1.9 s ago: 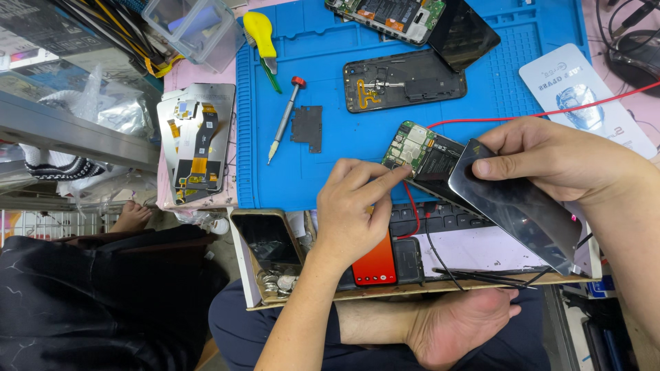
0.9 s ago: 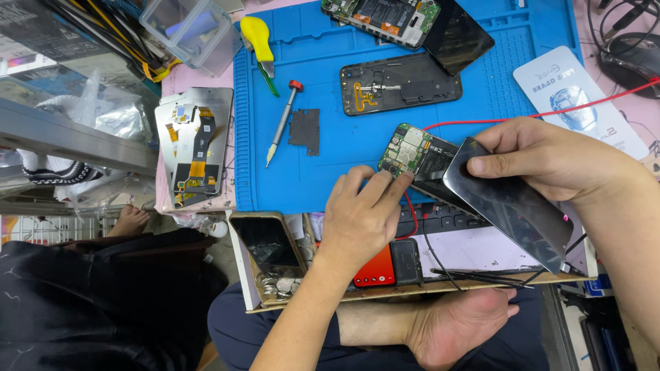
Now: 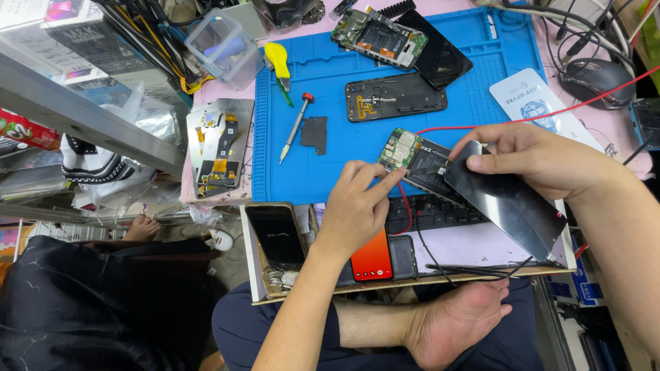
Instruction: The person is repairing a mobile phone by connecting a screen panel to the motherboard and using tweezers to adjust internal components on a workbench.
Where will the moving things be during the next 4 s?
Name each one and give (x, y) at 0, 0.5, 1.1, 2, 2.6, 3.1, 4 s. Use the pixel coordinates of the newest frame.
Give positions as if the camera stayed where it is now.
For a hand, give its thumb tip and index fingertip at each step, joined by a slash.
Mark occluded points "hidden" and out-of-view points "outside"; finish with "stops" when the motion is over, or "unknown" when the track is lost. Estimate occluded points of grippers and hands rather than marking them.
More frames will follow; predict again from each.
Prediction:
black replacement screen panel: (504, 201) (529, 213) (526, 221) (484, 190) (462, 164) (465, 165) (485, 165)
open phone body with motherboard and battery: (425, 164) (431, 169) (434, 171) (427, 170) (402, 161) (398, 163) (408, 165)
left hand: (382, 195)/(403, 169) (384, 195)/(401, 170) (384, 198)/(407, 177) (374, 205)/(390, 182) (433, 299)/(445, 289) (447, 292)/(446, 287) (465, 316)/(469, 313)
right hand: (471, 162)/(452, 160) (487, 189)/(475, 157) (492, 201)/(480, 168) (458, 217)/(470, 136) (437, 191)/(425, 104) (448, 196)/(428, 116) (471, 202)/(453, 124)

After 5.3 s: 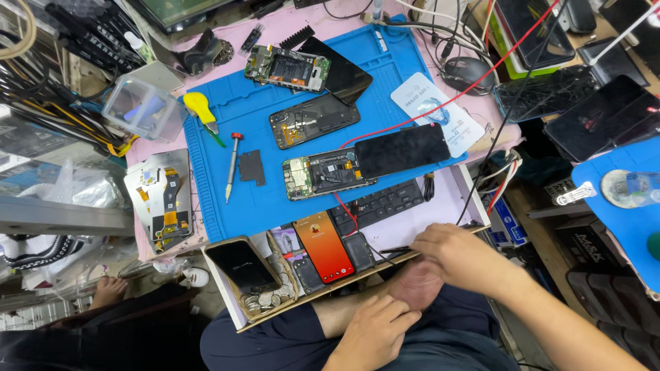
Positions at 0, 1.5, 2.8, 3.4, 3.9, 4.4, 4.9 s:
black replacement screen panel: (403, 150) (413, 150) (282, 172) stops
open phone body with motherboard and battery: (329, 173) (307, 177) (340, 170) stops
black charging cable: (418, 251) (446, 230) hidden (433, 232) (423, 218) (423, 212) (428, 215)
left hand: (404, 330)/(417, 317) (401, 185)/(398, 131) (314, 202)/(291, 149) (314, 201)/(289, 150) (317, 199)/(292, 149) stops
right hand: (427, 268)/(416, 247) (447, 196)/(428, 195) unknown

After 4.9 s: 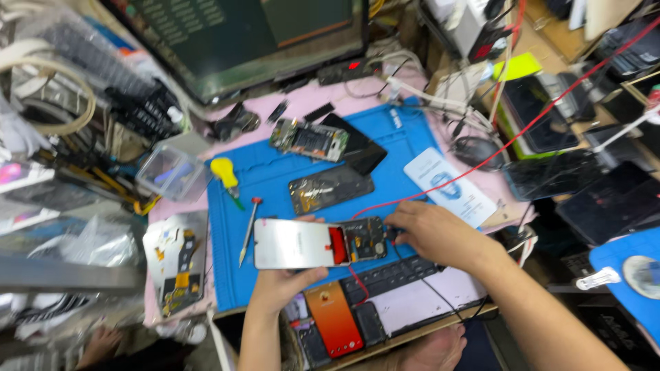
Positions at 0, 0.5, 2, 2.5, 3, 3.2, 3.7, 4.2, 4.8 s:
black replacement screen panel: (296, 244) (303, 240) (406, 210) (408, 204) (408, 200) (410, 199) (408, 198) stops
open phone body with motherboard and battery: (354, 241) (361, 240) (341, 243) (340, 254) (337, 253) (337, 253) (337, 253) (336, 250) (342, 244)
left hand: (328, 272)/(310, 220) (334, 269)/(316, 216) (320, 277)/(311, 223) (338, 290)/(311, 239) outside outside outside (326, 294)/(314, 282) (335, 274)/(324, 260)
right hand: (399, 241)/(388, 222) (388, 268)/(375, 222) (414, 244)/(388, 174) (423, 235)/(390, 168) (425, 228)/(389, 170) (426, 228)/(392, 166) (428, 228)/(392, 166) (422, 230)/(387, 167) (421, 227)/(385, 161)

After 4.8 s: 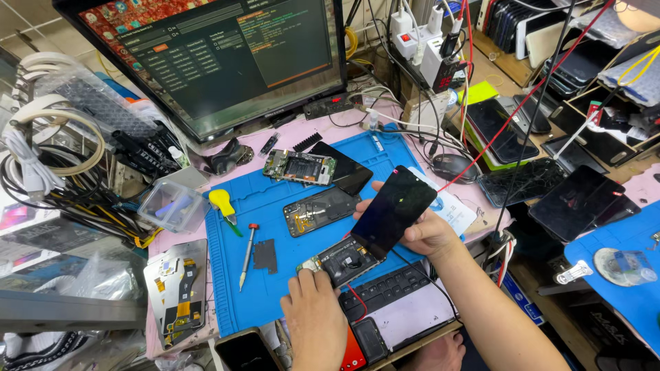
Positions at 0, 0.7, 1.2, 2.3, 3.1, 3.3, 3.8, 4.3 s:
black replacement screen panel: (394, 211) (394, 214) (394, 216) (395, 218) (395, 219) (397, 215) (407, 199) (432, 195)
left hand: (336, 293)/(325, 281) (333, 293)/(324, 283) (335, 293)/(323, 284) (337, 294)/(321, 280) (337, 293)/(324, 284) (336, 292)/(325, 282) (330, 300)/(320, 286) (339, 308)/(331, 286)
right hand: (411, 237)/(373, 184) (411, 241)/(375, 187) (412, 244)/(377, 190) (412, 244)/(375, 190) (413, 245)/(376, 190) (414, 242)/(378, 187) (427, 218)/(393, 172) (457, 223)/(418, 162)

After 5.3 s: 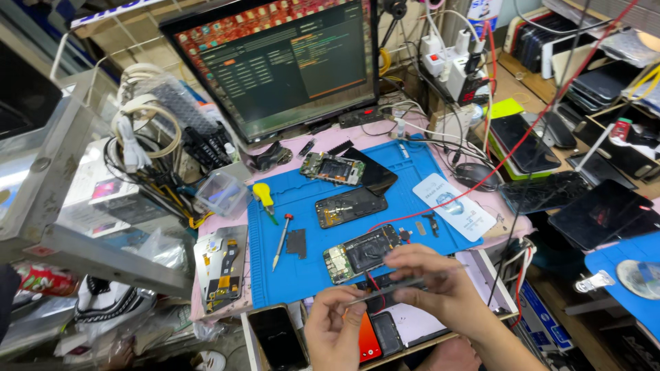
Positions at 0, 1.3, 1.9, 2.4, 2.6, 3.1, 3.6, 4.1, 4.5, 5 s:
black replacement screen panel: (397, 286) (383, 307) (401, 292) (415, 279) (429, 272) (420, 217) (404, 221) (399, 225) (408, 226) (422, 214)
left hand: (363, 305)/(354, 297) (378, 347)/(372, 321) (361, 326)/(365, 325) (385, 315)/(365, 285) (392, 300)/(381, 272) (330, 283)/(320, 265) (337, 255)/(333, 224) (366, 250)/(360, 226) (371, 244)/(360, 216) (336, 259)/(332, 239)
right hand: (399, 299)/(393, 268) (402, 324)/(374, 311) (418, 298)/(381, 266) (456, 285)/(411, 230) (437, 276)/(420, 240) (429, 220)/(411, 193) (404, 215)/(379, 205) (411, 227)/(392, 223) (392, 258)/(388, 219) (389, 234)/(391, 216)

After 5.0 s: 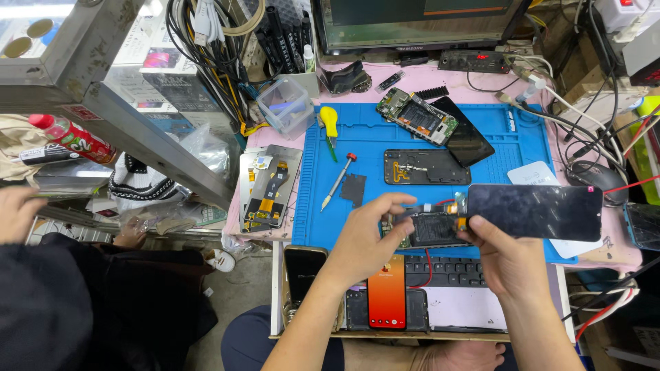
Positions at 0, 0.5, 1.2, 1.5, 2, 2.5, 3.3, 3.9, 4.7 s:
black replacement screen panel: (534, 213) (554, 222) (549, 217) (545, 208) (545, 206) (544, 208) (549, 210) (540, 204) (533, 205)
left hand: (411, 228)/(412, 204) (402, 255)/(404, 229) (402, 257)/(404, 238) (398, 255)/(402, 240) (388, 256)/(405, 240) (392, 259)/(408, 239) (395, 252)/(408, 237) (399, 249)/(405, 232) (400, 251)/(409, 231)
right hand: (477, 220)/(487, 199) (481, 231)/(497, 206) (482, 232)/(494, 211) (480, 230)/(493, 206) (479, 228)/(492, 203) (481, 228)/(492, 208) (488, 228)/(499, 207) (482, 227)/(491, 208) (475, 230)/(484, 213)

